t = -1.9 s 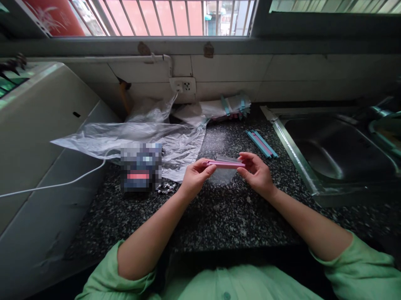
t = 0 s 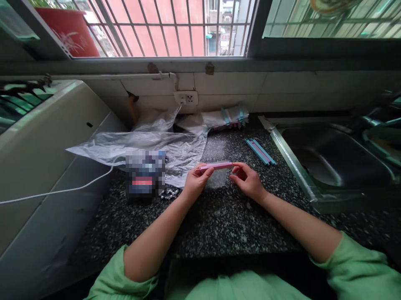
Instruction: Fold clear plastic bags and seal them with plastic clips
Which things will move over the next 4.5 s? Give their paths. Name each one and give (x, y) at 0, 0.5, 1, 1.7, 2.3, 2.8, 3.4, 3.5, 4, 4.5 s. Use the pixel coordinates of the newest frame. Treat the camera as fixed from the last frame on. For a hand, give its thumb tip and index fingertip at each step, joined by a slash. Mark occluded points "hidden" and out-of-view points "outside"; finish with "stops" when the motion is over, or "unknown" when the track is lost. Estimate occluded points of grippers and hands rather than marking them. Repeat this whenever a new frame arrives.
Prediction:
folded clear bag with pink clip: (217, 170) (219, 156) (227, 117) (217, 118) stops
clear plastic bag: (163, 122) (163, 122) (163, 122) (163, 119) (172, 118) (221, 163) (230, 200) (234, 208) (243, 203) (248, 205)
left hand: (215, 169)/(211, 171) (215, 154)/(214, 156) (226, 132)/(217, 121) (174, 126)/(170, 122) (185, 133)/(185, 135) (223, 191)/(223, 190) (247, 232)/(238, 223) (235, 216)/(230, 205) (215, 206)/(214, 199) (222, 206)/(224, 196)
right hand: (230, 176)/(231, 166) (228, 156)/(227, 154) (232, 125)/(234, 126) (211, 131)/(211, 134) (200, 130)/(199, 136) (220, 142)/(226, 155) (226, 179)/(231, 181) (229, 178)/(232, 179) (254, 180)/(252, 178) (256, 168)/(259, 170)

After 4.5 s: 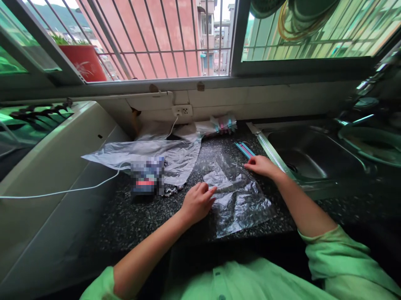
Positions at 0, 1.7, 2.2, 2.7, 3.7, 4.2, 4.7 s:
clear plastic bag: (236, 196) (222, 182) (231, 188) (230, 192) (228, 190) (225, 188) (217, 172)
left hand: (214, 199)/(216, 191) (204, 150)/(206, 151) (222, 185)/(223, 188) (228, 209)/(227, 202) (204, 176)/(205, 177) (219, 170)/(218, 172) (208, 161)/(205, 163)
right hand: (243, 166)/(246, 168) (233, 161)/(232, 162) unknown

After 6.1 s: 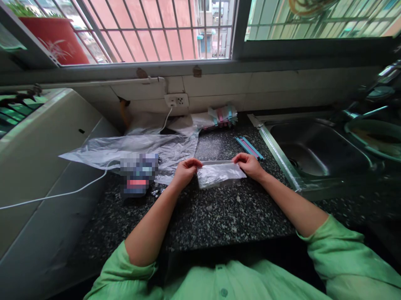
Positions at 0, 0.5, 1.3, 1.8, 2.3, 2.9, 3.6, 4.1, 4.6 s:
clear plastic bag: (219, 173) (219, 174) (216, 181) (215, 198) (213, 186) (216, 189) (215, 196) (211, 189) (211, 193)
pink sealing clip: (249, 148) (249, 148) (249, 148) (249, 148) (249, 148) (249, 148) (247, 147) (226, 154) (213, 168)
left hand: (195, 169)/(201, 166) (200, 164)/(202, 159) (208, 168)/(203, 171) (215, 175)/(211, 176) (216, 171)/(213, 172) (217, 173)/(217, 175) (220, 181)/(219, 181) (215, 171)/(214, 175) (215, 171)/(216, 174)
right hand: (235, 163)/(233, 162) (232, 167)/(232, 166) (228, 187)/(231, 188) (220, 176)/(222, 177) (227, 168)/(228, 169) (255, 150)/(252, 151) (252, 151)/(255, 152) (233, 162)/(235, 163) (223, 175)/(224, 172)

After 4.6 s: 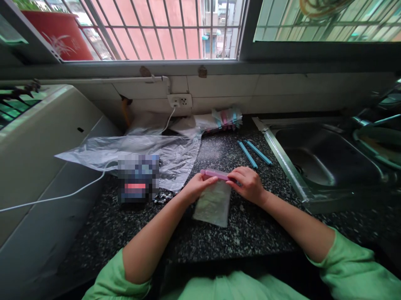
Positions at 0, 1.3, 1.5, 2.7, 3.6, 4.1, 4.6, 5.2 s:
clear plastic bag: (214, 202) (206, 199) (205, 198) (208, 196) (207, 192) stops
pink sealing clip: (217, 175) (215, 174) (216, 174) (217, 173) (221, 171) (232, 170) (236, 170) (238, 171)
right hand: (226, 181)/(228, 178) (229, 181)/(226, 179) (230, 181)/(226, 180) (232, 178)/(228, 176) (237, 174)/(235, 171) (239, 175)/(239, 173) (240, 174)/(240, 171) (242, 173)/(243, 169)

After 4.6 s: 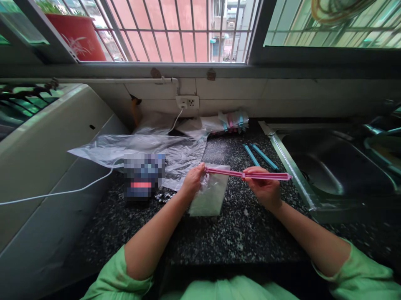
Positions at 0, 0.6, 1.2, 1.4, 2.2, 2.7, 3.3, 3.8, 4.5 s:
clear plastic bag: (209, 192) (210, 193) (210, 192) (210, 192) (214, 190) (222, 197) (223, 194) (217, 194) (216, 193)
pink sealing clip: (244, 174) (247, 175) (244, 173) (244, 173) (253, 167) (247, 174) (248, 177) (243, 178) (240, 176)
left hand: (206, 163)/(209, 173) (207, 163)/(208, 171) (206, 163)/(209, 172) (206, 163)/(209, 173) (218, 175)/(215, 170) (226, 185)/(225, 180) (226, 187)/(226, 181) (221, 180)/(220, 178) (218, 174)/(214, 177)
right hand: (246, 178)/(247, 175) (249, 177)/(250, 173) (243, 176)/(243, 172) (242, 176)/(243, 172) (248, 168)/(250, 165) (240, 175)/(241, 172) (240, 178)/(240, 176) (237, 178)/(237, 176) (236, 180)/(236, 176)

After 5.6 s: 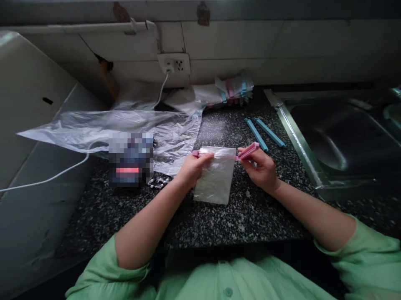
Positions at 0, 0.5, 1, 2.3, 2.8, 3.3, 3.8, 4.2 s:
clear plastic bag: (216, 176) (216, 178) (216, 181) (220, 181) (221, 180) (228, 167) (222, 179) (220, 171)
pink sealing clip: (239, 155) (232, 155) (224, 155) (224, 156) (224, 158) (231, 142) (224, 155) (217, 151)
left hand: (216, 154)/(213, 157) (218, 155)/(214, 160) (222, 157)/(220, 159) (219, 154)/(214, 159) (220, 154)/(214, 160) (226, 165)/(219, 174) (224, 159)/(223, 160) (215, 151)/(216, 151)
right hand: (240, 160)/(237, 156) (238, 163)/(234, 157) (235, 162)/(229, 157) (235, 161)/(236, 164) (236, 161)/(237, 163) (246, 150)/(245, 153) (238, 159)/(239, 162) (233, 167)/(235, 169)

